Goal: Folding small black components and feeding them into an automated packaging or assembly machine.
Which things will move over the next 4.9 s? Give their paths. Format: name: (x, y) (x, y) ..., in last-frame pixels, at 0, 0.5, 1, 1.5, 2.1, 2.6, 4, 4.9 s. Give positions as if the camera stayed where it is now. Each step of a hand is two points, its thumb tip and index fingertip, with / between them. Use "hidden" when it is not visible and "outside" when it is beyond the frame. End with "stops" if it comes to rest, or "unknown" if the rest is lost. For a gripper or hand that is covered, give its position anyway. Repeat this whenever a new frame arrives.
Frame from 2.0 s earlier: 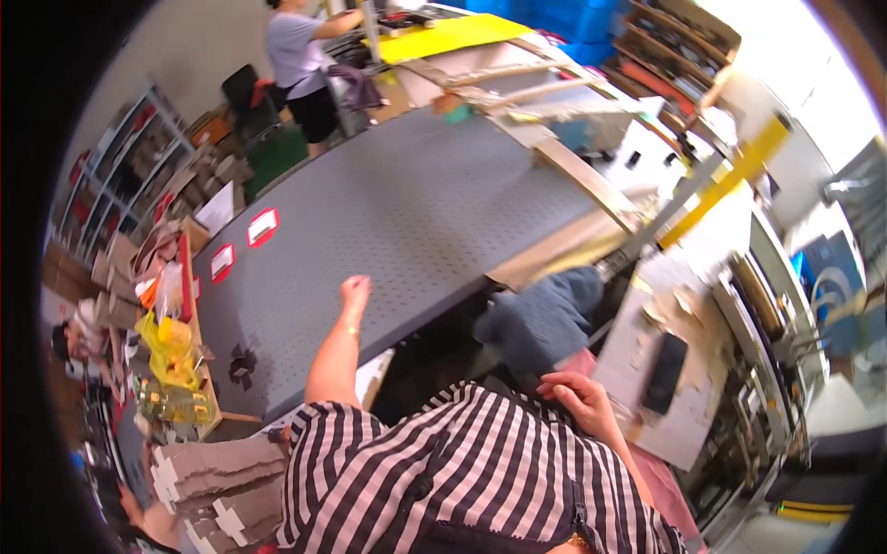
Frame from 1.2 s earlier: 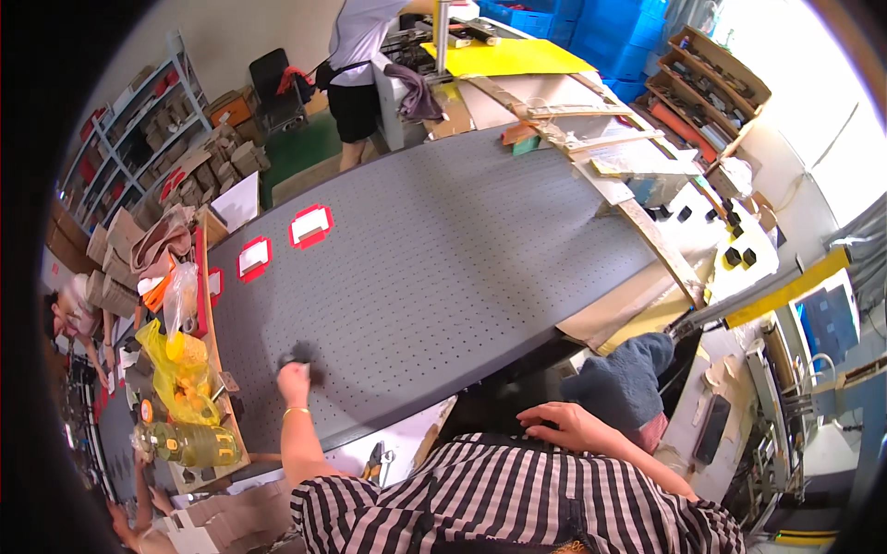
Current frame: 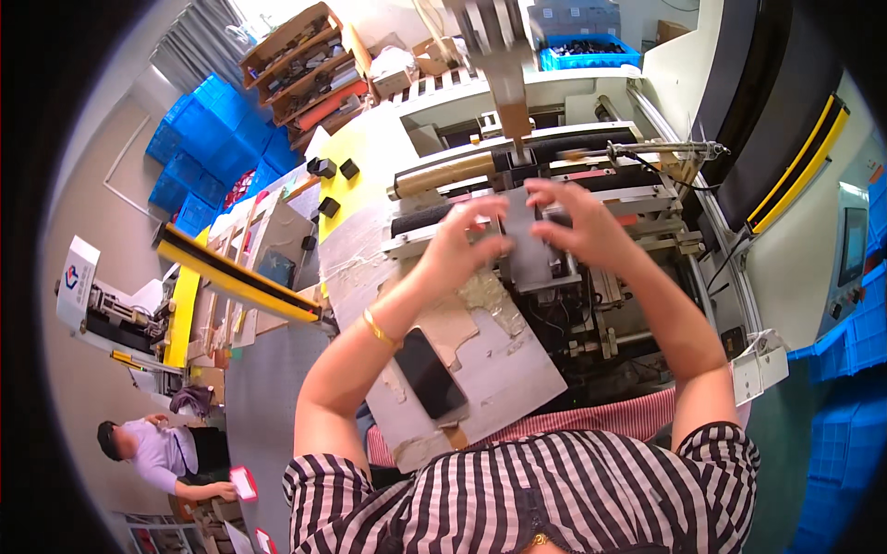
black cross-shaped box blank: (523, 230) (525, 138) hidden hidden hidden hidden hidden hidden
black cross-shaped box blank: hidden hidden outside outside outside (329, 497) hidden hidden
left hand: (507, 244)/(505, 204) (511, 126)/(483, 78) (327, 375)/(330, 369) outside (328, 548)/(331, 547) (364, 460)/(359, 449) (436, 278)/(434, 254) outside
right hand: (535, 231)/(531, 187) (545, 95)/(545, 71) (446, 428)/(438, 427) (333, 504)/(330, 498) (341, 510)/(338, 504) (397, 446)/(378, 432) (484, 330)/(478, 329) (329, 522)/(325, 517)

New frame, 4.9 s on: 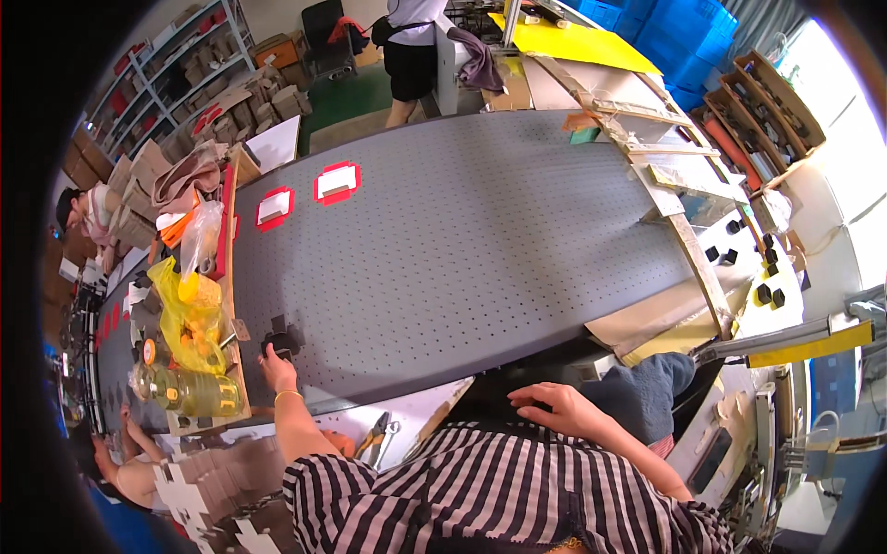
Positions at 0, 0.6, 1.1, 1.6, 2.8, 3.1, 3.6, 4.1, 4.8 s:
black cross-shaped box blank: (281, 342) (541, 324) (718, 510) (781, 472) hidden hidden hidden hidden hidden
black cross-shaped box blank: hidden hidden hidden hidden (255, 370) (274, 349) (322, 322) (714, 497) (783, 478)
left hand: (280, 361)/(268, 346) (532, 330)/(530, 326) (726, 507)/(732, 503) (783, 466)/(794, 457) (393, 308)/(393, 309) (290, 359)/(276, 347) (317, 326)/(318, 324) (701, 478)/(705, 472) (777, 469)/(792, 459)
right hand: (523, 413)/(514, 395) (621, 431)/(621, 413) (714, 517)/(721, 503) (784, 479)/(793, 468) (634, 460)/(625, 450) (540, 422)/(530, 405) (536, 442)/(528, 423) (697, 489)/(711, 473) (781, 483)/(790, 472)

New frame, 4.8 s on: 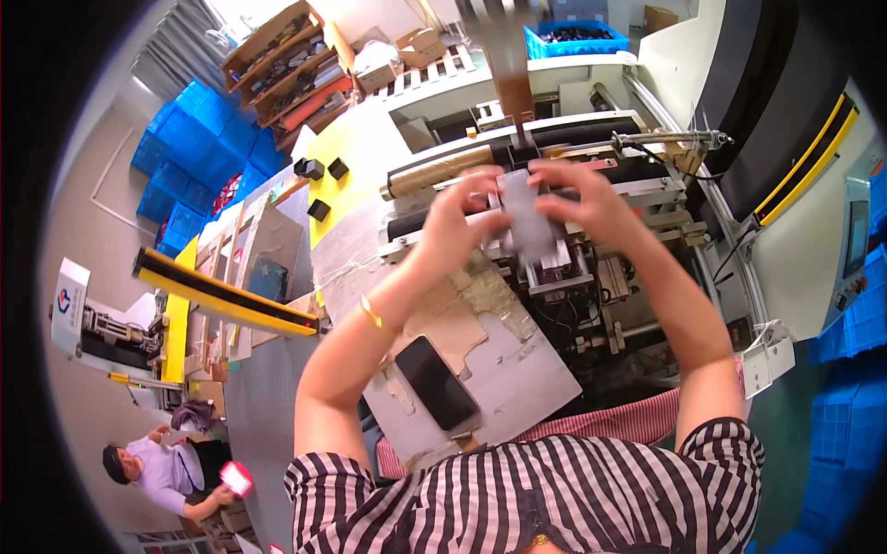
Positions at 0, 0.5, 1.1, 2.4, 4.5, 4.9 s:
black cross-shaped box blank: (524, 208) (530, 130) hidden hidden hidden hidden
black cross-shaped box blank: hidden hidden outside (294, 515) hidden hidden
left hand: (507, 219)/(502, 175) (518, 110)/(483, 64) (317, 456)/(321, 455) (326, 468)/(321, 461) (346, 532)/(346, 532) outside
right hand: (542, 205)/(536, 170) (550, 73)/(550, 52) (420, 475)/(414, 472) (375, 466)/(358, 456) (376, 488)/(375, 487) (346, 528)/(343, 523)

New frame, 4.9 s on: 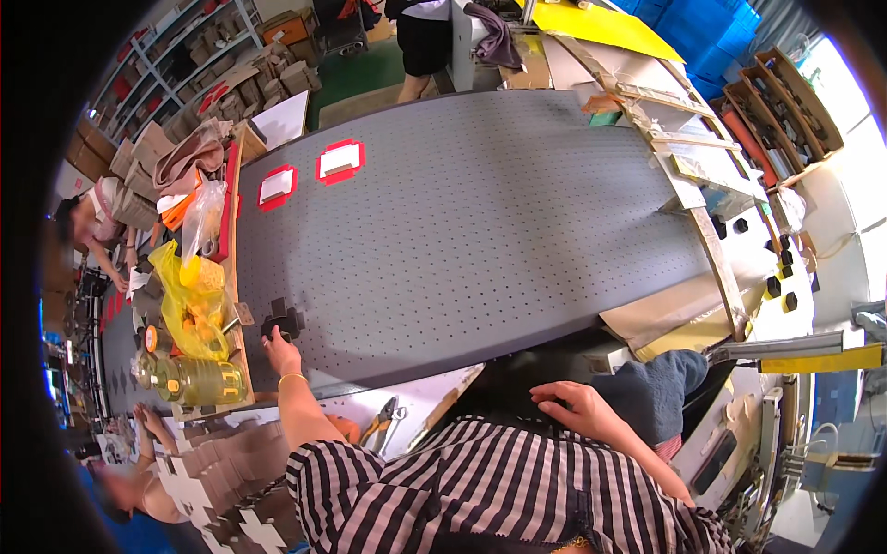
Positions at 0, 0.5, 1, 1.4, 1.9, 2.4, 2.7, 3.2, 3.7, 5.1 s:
black cross-shaped box blank: (281, 324) (495, 314) (739, 552) (769, 533) (807, 470) hidden hidden hidden hidden hidden
black cross-shaped box blank: hidden hidden hidden hidden hidden (300, 380) (300, 380) (278, 323) (408, 298) (808, 472)
left hand: (287, 343)/(276, 328) (473, 297)/(472, 299) (718, 516)/(725, 513) (745, 502)/(758, 499) (810, 458)/(829, 444) (754, 432)/(757, 425) (553, 284)/(555, 282) (286, 343)/(273, 330) (392, 287)/(393, 290) (811, 460)/(829, 443)
right hand: (545, 404)/(538, 389) (595, 433)/(592, 417) (706, 519)/(720, 506) (749, 516)/(766, 507) (810, 466)/(822, 458) (700, 509)/(698, 502) (663, 478)/(657, 467) (552, 410)/(544, 391) (568, 428)/(565, 410) (810, 466)/(820, 457)

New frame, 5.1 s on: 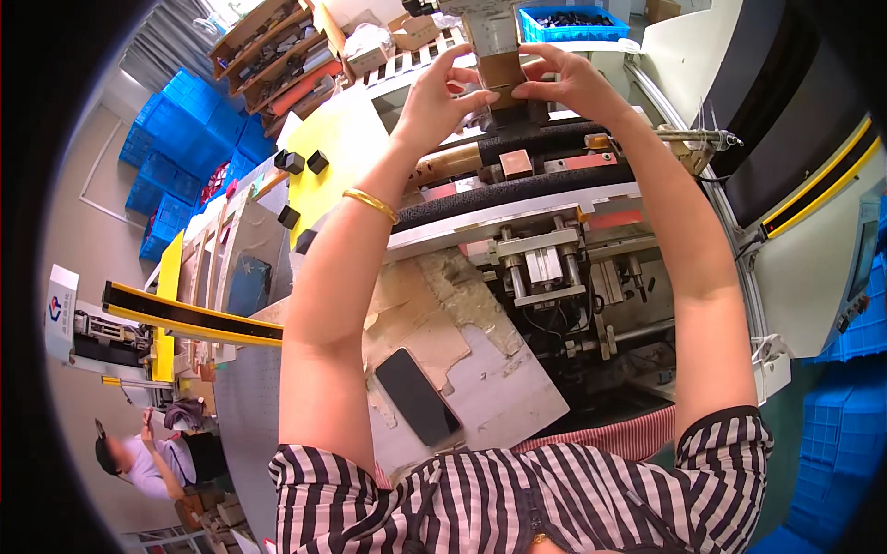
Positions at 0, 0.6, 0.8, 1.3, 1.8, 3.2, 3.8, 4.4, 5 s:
black cross-shaped box blank: hidden outside outside outside (290, 552) (511, 113) hidden hidden hidden
black cross-shaped box blank: hidden hidden hidden hidden hidden hidden outside outside (315, 535)
left hand: (501, 97)/(475, 47) (328, 376)/(330, 366) (304, 460)/(307, 457) outside (317, 529)/(320, 527) (499, 94)/(476, 47) (328, 380)/(331, 370) outside (320, 525)/(324, 524)
right hand: (523, 87)/(520, 54) (454, 444)/(446, 442) (391, 472)/(390, 471) (332, 527)/(330, 523) (345, 524)/(339, 518) (526, 85)/(524, 51) (450, 455)/(442, 452) (331, 532)/(330, 528) (350, 526)/(344, 521)

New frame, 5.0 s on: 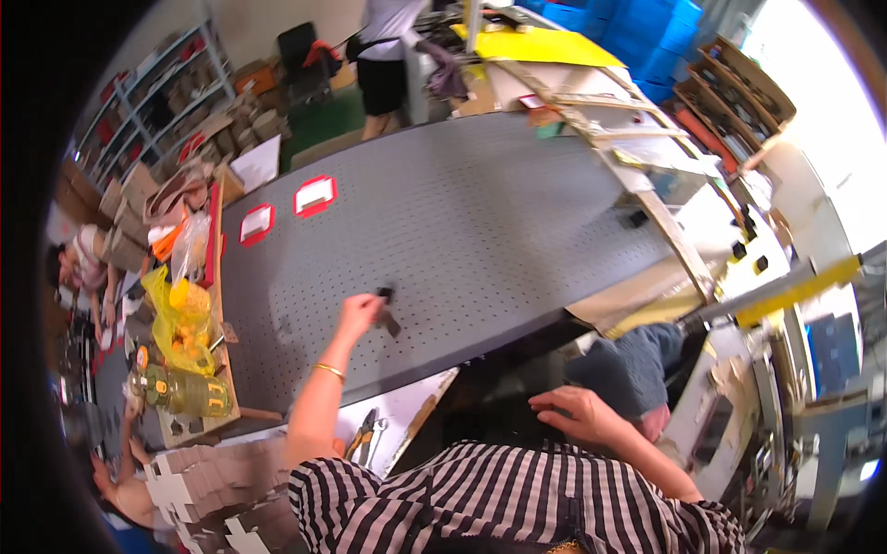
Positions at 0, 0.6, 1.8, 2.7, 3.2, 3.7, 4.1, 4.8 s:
black cross-shaped box blank: (384, 309) (763, 499) hidden hidden hidden hidden hidden hidden
black cross-shaped box blank: hidden hidden hidden (254, 357) (266, 351) (270, 345) (294, 334) (744, 465)
left hand: (382, 302)/(383, 308) (740, 477)/(747, 473) (768, 420)/(780, 407) (260, 379)/(248, 364) (303, 338)/(302, 338) (287, 357)/(280, 344) (292, 336)/(294, 338) (742, 455)/(748, 454)
right hand: (546, 414)/(539, 398) (732, 487)/(741, 469) (741, 464)/(741, 456) (495, 399)/(482, 383) (532, 421)/(523, 403) (544, 420)/(537, 404) (532, 406)/(526, 389) (731, 462)/(743, 444)

